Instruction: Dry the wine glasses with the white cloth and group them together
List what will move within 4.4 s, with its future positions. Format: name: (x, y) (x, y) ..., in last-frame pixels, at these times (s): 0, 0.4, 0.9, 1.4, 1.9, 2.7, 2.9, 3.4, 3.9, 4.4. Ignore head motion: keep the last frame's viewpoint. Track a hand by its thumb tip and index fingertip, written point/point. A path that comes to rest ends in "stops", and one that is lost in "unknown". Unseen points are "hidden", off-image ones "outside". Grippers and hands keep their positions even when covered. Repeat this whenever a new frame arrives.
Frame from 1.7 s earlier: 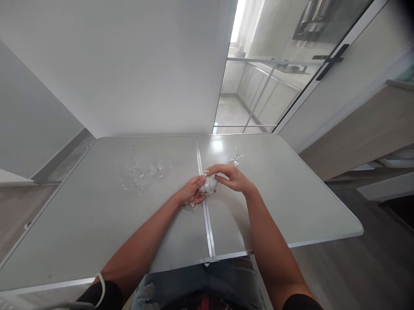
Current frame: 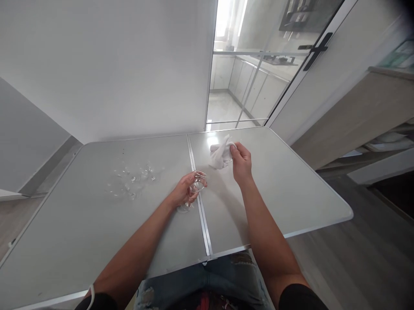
white cloth: (221, 156) (218, 164) (200, 169) (205, 187) (202, 184) (209, 167) (214, 155) (203, 160) (207, 158) (215, 168)
clear wine glass: (195, 187) (194, 183) (195, 184) (197, 193) (195, 192) (202, 177) (204, 170) (198, 166) (203, 170) (208, 176)
left hand: (193, 175)/(204, 176) (192, 173)/(202, 173) (193, 173)/(200, 175) (198, 180)/(207, 187) (194, 175)/(206, 186) (199, 180)/(206, 180) (200, 178)/(202, 188) (194, 174)/(195, 182) (202, 180)/(201, 190) (205, 186)/(200, 196)
right hand: (232, 146)/(228, 153) (232, 146)/(222, 147) (200, 178)/(197, 158) (205, 181)/(192, 177) (203, 177)/(193, 175) (209, 163)/(206, 161) (222, 151)/(221, 144) (211, 155)/(200, 151) (201, 177)/(194, 175) (216, 161)/(212, 168)

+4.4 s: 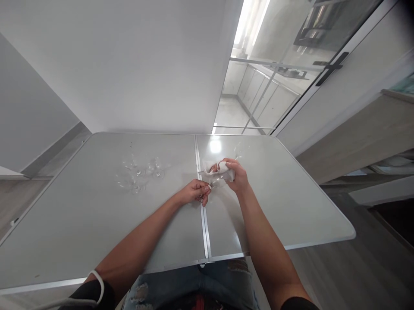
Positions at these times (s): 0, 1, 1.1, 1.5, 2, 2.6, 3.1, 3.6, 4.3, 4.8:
white cloth: (224, 171) (202, 167) (203, 168) (203, 167) (201, 183) (199, 185) (200, 176) (202, 171) (216, 166) (212, 163)
clear wine glass: (214, 177) (193, 167) (193, 165) (191, 165) (194, 170) (191, 169) stops
left hand: (211, 188)/(205, 196) (201, 175)/(198, 183) (201, 174)/(200, 182) (199, 174)/(192, 170) (190, 172)/(195, 159) (184, 165)/(191, 162) (185, 166)/(189, 161) (191, 167)/(188, 162) (199, 174)/(191, 163) (196, 172)/(189, 162)
right hand: (226, 163)/(220, 170) (202, 173)/(200, 174) (203, 172)/(200, 172) (199, 173)/(199, 168) (203, 178)/(197, 174) (200, 175)/(197, 178) (198, 175)/(199, 177) (203, 175)/(199, 170) (209, 166)/(212, 166) (208, 167)/(208, 161)

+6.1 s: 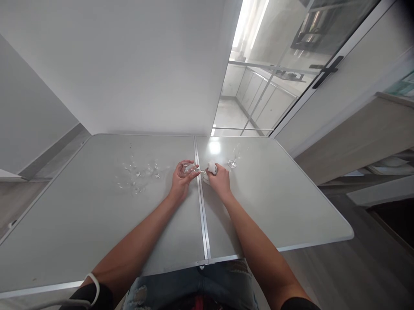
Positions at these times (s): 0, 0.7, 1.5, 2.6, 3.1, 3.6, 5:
white cloth: (212, 170) (204, 176) (261, 160) (255, 163) (254, 169) (255, 174) (164, 166)
clear wine glass: (191, 169) (189, 169) (274, 157) (255, 156) stops
left hand: (196, 173)/(190, 164) (193, 174)/(188, 162) (192, 176)/(192, 165) (193, 173)/(195, 169) (194, 173)/(195, 169) (195, 173)/(195, 170) (184, 166)/(191, 167)
right hand: (209, 171)/(210, 173) (201, 177)/(199, 176) (257, 154)/(259, 152) (251, 164)/(252, 164) (253, 166)/(254, 166) (257, 170)/(257, 167) (159, 169)/(165, 168)

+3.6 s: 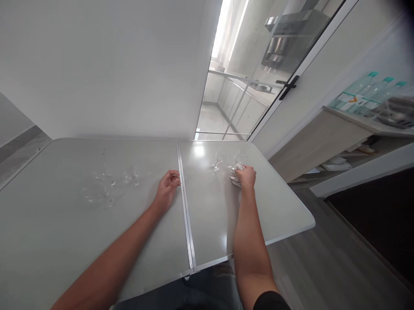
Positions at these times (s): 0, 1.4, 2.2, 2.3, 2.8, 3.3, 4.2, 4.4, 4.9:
white cloth: (236, 177) (145, 174) (202, 174) (201, 174) (197, 186) (205, 184) (194, 190) (202, 190) (202, 184)
clear wine glass: (132, 177) (139, 181) (183, 190) (184, 188) (186, 194) (190, 189) (187, 194) (193, 191) (194, 186)
left hand: (178, 180)/(179, 176) (167, 172)/(174, 173) (177, 175)/(189, 181) (178, 175)/(190, 181) (186, 182)/(190, 194) (191, 191)/(192, 186) (187, 191)/(192, 198) (194, 197)/(194, 184) (193, 194)/(192, 180)
right hand: (238, 173)/(238, 170) (139, 177)/(146, 176) (208, 164)/(196, 160) (205, 169)/(199, 158) (199, 178)/(193, 186) (203, 186)/(198, 182) (203, 183)/(195, 190) (203, 185)/(200, 192) (205, 175)/(202, 179)

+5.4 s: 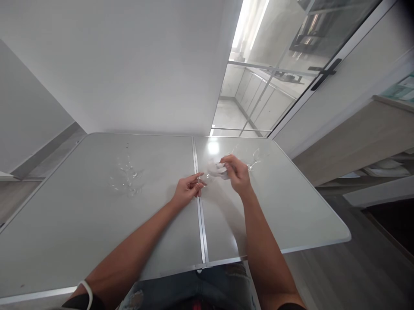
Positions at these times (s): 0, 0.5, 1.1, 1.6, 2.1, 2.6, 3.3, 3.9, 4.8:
white cloth: (219, 170) (212, 180) (204, 171) (201, 171) (205, 169) (208, 176) (207, 170) (202, 183) (196, 180)
clear wine glass: (210, 173) (206, 182) (195, 169) (199, 174) (199, 172) (202, 179) (198, 173) (193, 174) (189, 171)
left hand: (202, 185)/(204, 174) (205, 190)/(207, 180) (193, 174)/(189, 173) (199, 180)/(193, 179) (192, 171)/(194, 178) (207, 191)/(197, 191) (196, 179)/(190, 183) (191, 175)/(193, 183) unknown
right hand: (227, 163)/(222, 165) (214, 184)/(218, 177) (210, 162)/(201, 166) (204, 168)/(203, 167) (209, 166)/(204, 169) (205, 175)/(204, 175) (206, 165)/(203, 166) (205, 167)/(192, 178) (193, 176)/(193, 175)

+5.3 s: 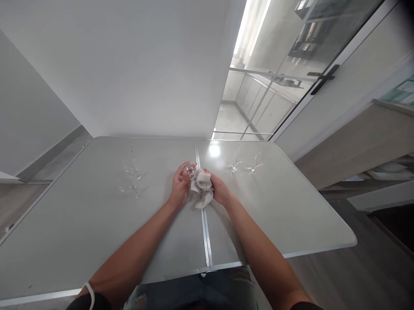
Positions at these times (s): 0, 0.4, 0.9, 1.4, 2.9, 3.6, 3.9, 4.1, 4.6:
clear wine glass: (190, 172) (190, 172) (189, 171) (189, 172) (178, 174) (179, 172) (177, 170) (173, 170) (177, 169)
left hand: (188, 172)/(190, 164) (188, 173)/(189, 163) (189, 174)/(187, 164) (189, 174)/(186, 165) (194, 174)/(183, 169) stops
right hand: (203, 175)/(203, 178) (196, 184)/(200, 183) (199, 184)/(202, 183) (197, 183)/(202, 183) (202, 173)/(200, 171) (200, 173)/(197, 172) (199, 172)/(195, 174) (196, 174)/(193, 177) (200, 176)/(196, 169)

